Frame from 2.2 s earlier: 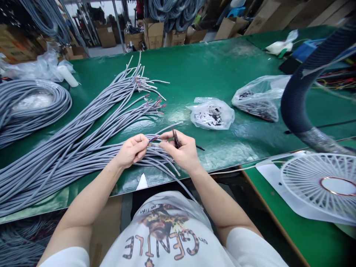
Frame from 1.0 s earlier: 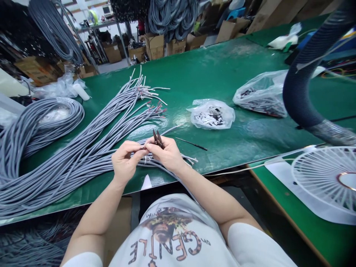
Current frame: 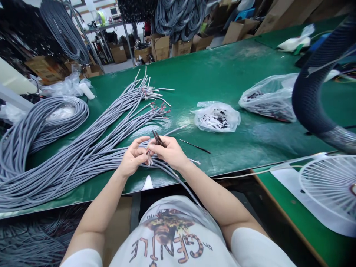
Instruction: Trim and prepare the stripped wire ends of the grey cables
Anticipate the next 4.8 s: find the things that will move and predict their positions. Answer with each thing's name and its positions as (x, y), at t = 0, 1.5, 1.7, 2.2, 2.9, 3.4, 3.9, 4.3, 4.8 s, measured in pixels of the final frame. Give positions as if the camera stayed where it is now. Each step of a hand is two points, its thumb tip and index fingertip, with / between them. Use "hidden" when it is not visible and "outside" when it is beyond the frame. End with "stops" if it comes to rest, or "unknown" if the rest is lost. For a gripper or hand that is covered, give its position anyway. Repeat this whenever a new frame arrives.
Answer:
black wire cutters: (159, 139) (160, 152) (155, 152) (157, 152) (157, 153) (156, 153) (155, 153) (166, 147) (164, 144)
grey cable with stripped end: (142, 152) (143, 152) (143, 153) (144, 155) (145, 156) (144, 151) (144, 151) (145, 146) (151, 141)
left hand: (148, 156)/(148, 139) (149, 155)/(152, 147) (150, 157)/(153, 148) (150, 156)/(154, 156) (150, 158)/(153, 161) (154, 147)/(155, 148) (153, 145)/(152, 148) (149, 137)/(148, 140) (155, 143)/(155, 138)
right hand: (148, 147)/(150, 149) (156, 156)/(153, 150) (154, 156)/(151, 151) (156, 157)/(153, 149) (156, 157)/(151, 154) (153, 157)/(153, 154) (153, 157)/(151, 156) (156, 151)/(156, 147) (157, 146)/(163, 152)

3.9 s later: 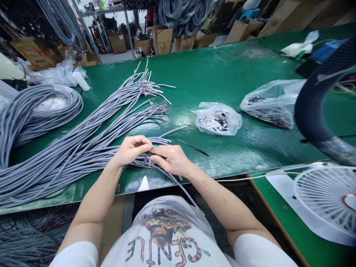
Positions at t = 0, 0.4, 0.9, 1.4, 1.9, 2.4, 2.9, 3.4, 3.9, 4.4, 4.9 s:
black wire cutters: (154, 154) (166, 148) (164, 146) (233, 122) (172, 144) (174, 137) (217, 141) (220, 144) stops
thin black-handled pick: (195, 148) (195, 148) (195, 148) (195, 148) (195, 148) (195, 148) (195, 148) (195, 148) (195, 146) (203, 145) (228, 147)
grey cable with stripped end: (142, 152) (143, 146) (150, 142) (151, 148) (150, 146) (151, 146) (119, 99) hidden hidden hidden hidden
grey cable with stripped end: hidden hidden hidden hidden hidden hidden hidden (131, 144) (131, 138) (147, 103) (187, 140)
left hand: (153, 147)/(150, 149) (148, 137)/(147, 139) (154, 144)/(155, 138) (156, 149)/(158, 149) (154, 146)/(155, 150) (156, 147)/(158, 147) (125, 104)/(122, 94) (130, 145)/(129, 146) (126, 141)/(126, 137) (126, 119)/(123, 119) (193, 147)/(193, 145)
right hand: (151, 158)/(149, 157) (155, 153)/(155, 148) (156, 147)/(162, 154) (223, 121)/(226, 120) (160, 141)/(159, 145) (162, 136)/(163, 143) (210, 142)/(211, 138) (198, 150)/(197, 146) (198, 149)/(194, 145) (200, 145)/(198, 148) (216, 148)/(209, 143)

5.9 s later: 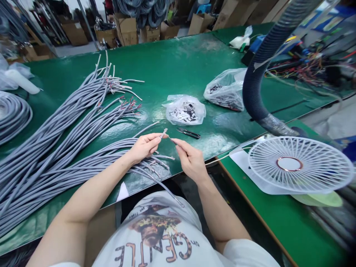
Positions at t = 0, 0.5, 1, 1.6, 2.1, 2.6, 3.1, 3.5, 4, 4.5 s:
thin black-handled pick: (175, 142) (167, 164) (178, 147) (184, 146) (175, 147) (182, 141) (186, 141) (187, 140) (193, 140) (189, 140)
left hand: (162, 138)/(167, 137) (166, 140)/(169, 140) (162, 137)/(166, 137) (168, 143)/(170, 144) (161, 134)/(159, 142) stops
right hand: (177, 147)/(170, 140) (168, 158)/(163, 161) (177, 147)/(170, 144) (173, 148)/(166, 150) (174, 146)/(167, 143) (172, 144)/(164, 141) stops

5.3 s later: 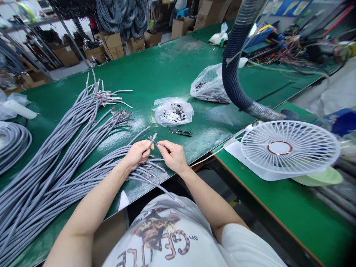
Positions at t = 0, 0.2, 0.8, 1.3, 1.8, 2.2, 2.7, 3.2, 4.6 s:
thin black-handled pick: (159, 145) (149, 158) (174, 152) (173, 153) (166, 151) (165, 154) (164, 147) (161, 150) (159, 145)
grey cable with stripped end: (149, 145) (147, 143) (156, 151) (156, 151) (158, 154) (152, 147) stops
left hand: (153, 141)/(152, 148) (152, 139)/(152, 146) (159, 152)/(160, 154) (159, 153)/(161, 154) (161, 155)/(164, 155) (155, 146)/(157, 149) (155, 145)/(156, 148) (155, 145)/(155, 147) (156, 149)/(159, 149)
right hand: (159, 146)/(155, 147) (153, 159)/(148, 160) (177, 155)/(173, 156) (176, 155)/(173, 156) (169, 155)/(166, 157) (169, 160)/(164, 161) (165, 150)/(160, 148) (163, 152)/(158, 152) (162, 147)/(159, 151)

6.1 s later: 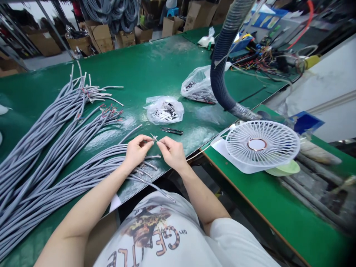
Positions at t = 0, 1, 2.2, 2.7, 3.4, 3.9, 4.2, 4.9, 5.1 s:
thin black-handled pick: (157, 142) (158, 141) (160, 144) (175, 127) (156, 142) (163, 135) (158, 140) (167, 136) (168, 138)
left hand: (153, 143)/(153, 143) (154, 141)/(151, 141) (154, 140)/(152, 140) (154, 141)/(151, 143) (153, 141)/(151, 143) (152, 140)/(149, 142) (150, 141)/(148, 143) (147, 142)/(145, 139) (148, 144)/(147, 142)
right hand: (159, 144)/(159, 150) (159, 145)/(152, 136) (162, 147)/(154, 140) (172, 132)/(168, 123) (158, 144)/(152, 139) (157, 142)/(155, 133) (153, 143)/(151, 142) (156, 138)/(157, 137) (154, 142)/(156, 137)

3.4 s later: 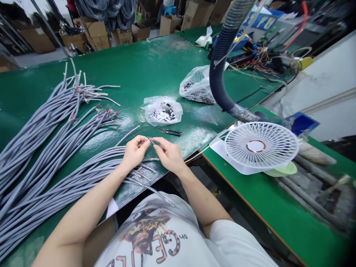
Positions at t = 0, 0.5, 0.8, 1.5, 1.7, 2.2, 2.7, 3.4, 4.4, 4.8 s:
thin black-handled pick: (154, 144) (161, 137) (156, 141) (165, 137) (166, 140) (159, 142) (167, 137) hidden hidden hidden
grey cable with stripped end: (146, 143) (145, 144) (144, 144) (141, 146) (143, 146) (146, 151) (141, 144) (147, 152) (148, 157) (149, 157)
left hand: (151, 142)/(148, 144) (149, 141)/(147, 144) (148, 143)/(145, 145) (144, 144)/(142, 141) (146, 146)/(144, 144) (150, 153)/(150, 153) (148, 146)/(146, 147) (151, 153)/(152, 155) (152, 158)/(154, 159) (153, 158)/(155, 160)
right hand: (156, 146)/(150, 141) (155, 144)/(153, 134) (151, 144)/(148, 144) (154, 140)/(155, 139) (152, 144)/(153, 139) (157, 146)/(155, 148) (163, 139)/(160, 144) (173, 152)/(159, 147) (169, 155)/(158, 154) (169, 155)/(159, 155)

